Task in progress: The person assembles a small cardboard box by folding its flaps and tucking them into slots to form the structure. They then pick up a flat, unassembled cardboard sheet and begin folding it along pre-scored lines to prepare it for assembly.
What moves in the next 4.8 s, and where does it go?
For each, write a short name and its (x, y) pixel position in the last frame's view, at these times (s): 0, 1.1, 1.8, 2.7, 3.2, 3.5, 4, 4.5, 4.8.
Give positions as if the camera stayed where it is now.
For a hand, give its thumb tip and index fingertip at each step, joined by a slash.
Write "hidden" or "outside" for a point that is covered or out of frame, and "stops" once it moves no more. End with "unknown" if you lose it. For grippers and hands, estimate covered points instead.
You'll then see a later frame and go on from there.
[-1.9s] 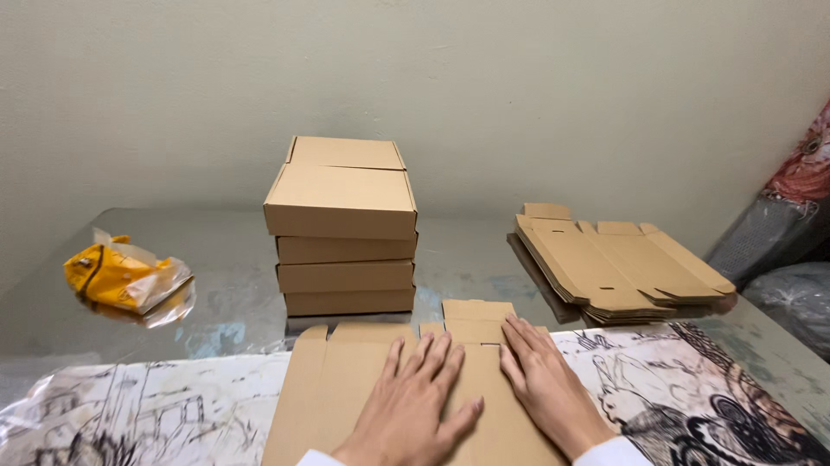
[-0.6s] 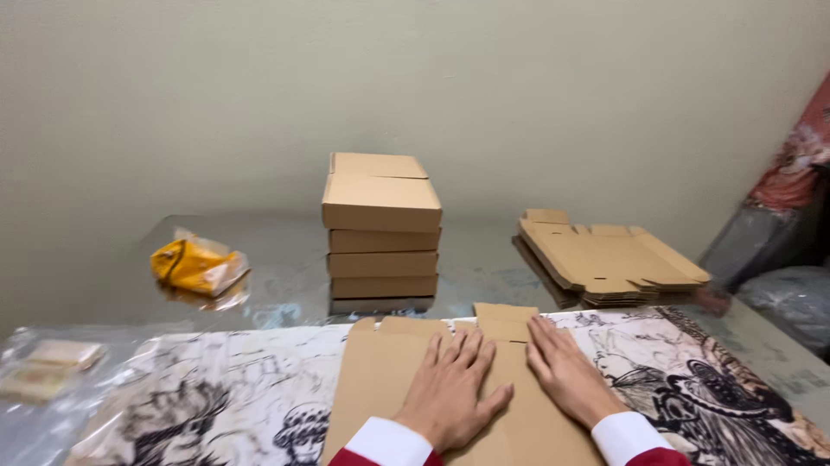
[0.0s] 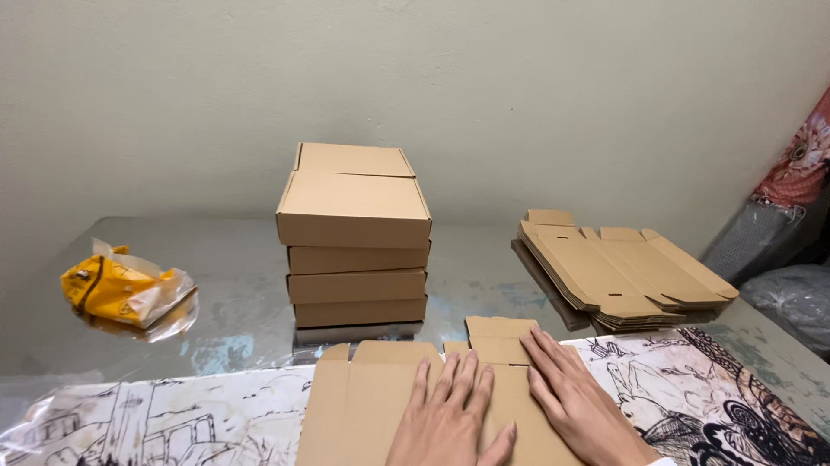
flat die-cut brown cardboard sheet: (460, 434) (477, 455) (480, 453) (494, 462) outside outside outside outside outside
left hand: (514, 429)/(489, 366) (505, 428)/(494, 378) (507, 426)/(491, 374) (503, 431)/(495, 389) (450, 433)/(445, 391) (450, 428)/(446, 386) (429, 399)/(428, 362) (419, 392)/(418, 357) (428, 397)/(418, 360)
right hand: (528, 378)/(522, 336) (496, 391)/(493, 349) (565, 414)/(580, 368) (562, 411)/(564, 367) (551, 429)/(538, 381) (501, 422)/(497, 375) (432, 422)/(436, 372) (403, 438)/(388, 380) (404, 447)/(386, 386)

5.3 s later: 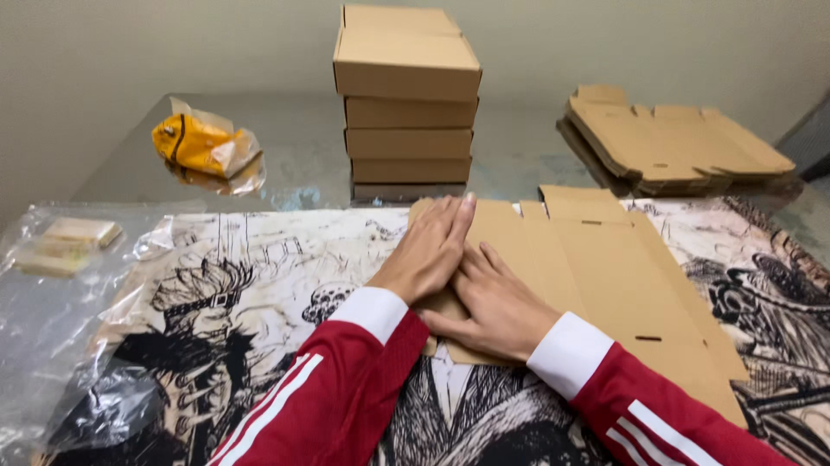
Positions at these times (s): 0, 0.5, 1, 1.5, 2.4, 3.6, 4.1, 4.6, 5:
flat die-cut brown cardboard sheet: (545, 274) (548, 268) (550, 277) (538, 278) (526, 276) (522, 280) (521, 273) (502, 275) (501, 275)
left hand: (472, 208)/(471, 209) (485, 218)/(465, 207) (486, 237)/(466, 208) (495, 235)/(469, 204) (495, 240)/(471, 205) (497, 238)/(472, 205) (493, 237)/(470, 206) (498, 257)/(503, 210) (515, 244)/(502, 210)
right hand: (414, 323)/(432, 264) (449, 327)/(448, 259) (502, 335)/(512, 238) (515, 338)/(516, 244) (523, 336)/(522, 248) (514, 253)/(511, 216) (514, 246)/(523, 210) (508, 252)/(505, 214) (521, 245)/(521, 213)

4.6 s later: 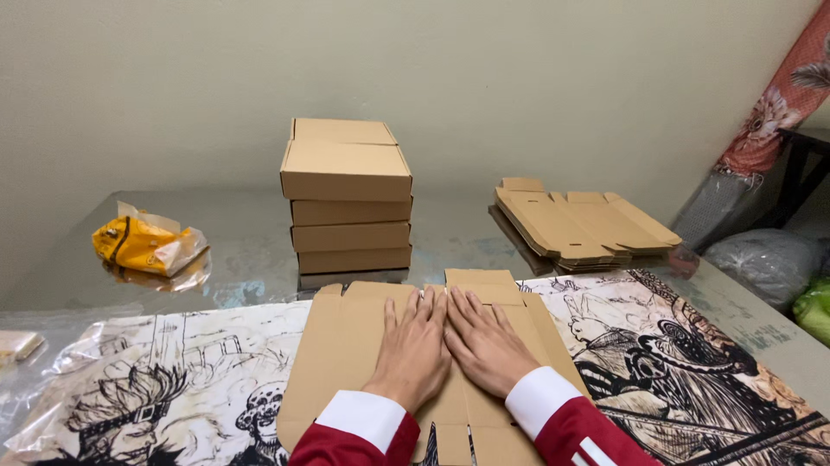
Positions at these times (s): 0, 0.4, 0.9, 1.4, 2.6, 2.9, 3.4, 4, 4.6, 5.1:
left hand: (439, 340)/(441, 294) (452, 327)/(439, 295) (453, 328)/(440, 295) (454, 326)/(440, 294) (460, 326)/(451, 303) (461, 327)/(451, 304) (463, 326)/(451, 298) (489, 331)/(448, 297) stops
right hand: (446, 335)/(442, 299) (458, 328)/(457, 297) (454, 317)/(457, 288) (459, 324)/(462, 291) (501, 328)/(503, 302) (518, 328)/(523, 304) (521, 332)/(520, 303) (522, 338)/(520, 310) (514, 339)/(517, 304) (512, 339)/(515, 304)

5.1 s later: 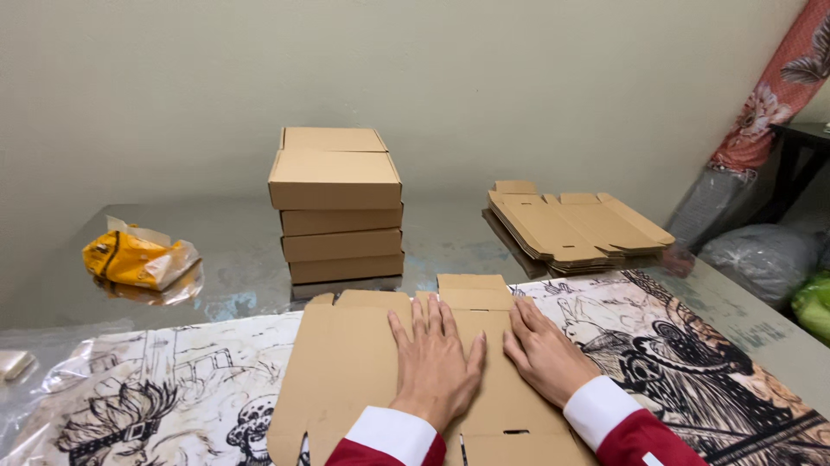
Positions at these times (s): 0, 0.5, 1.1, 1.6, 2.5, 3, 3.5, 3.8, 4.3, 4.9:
left hand: (484, 335)/(443, 300) (481, 334)/(444, 300) (480, 333)/(444, 300) (480, 336)/(444, 300) (520, 344)/(498, 303) (523, 342)/(511, 307) (524, 340)/(511, 306) (537, 382)/(516, 341) (524, 437)/(493, 348) (497, 386)/(455, 326)
right hand: (507, 340)/(509, 305) (489, 343)/(486, 308) (493, 342)/(490, 305) (505, 336)/(517, 305) (523, 348)/(509, 312) (533, 360)/(514, 322) (554, 427)/(532, 352) (559, 417)/(537, 355) (547, 423)/(533, 349) (534, 457)/(526, 366)

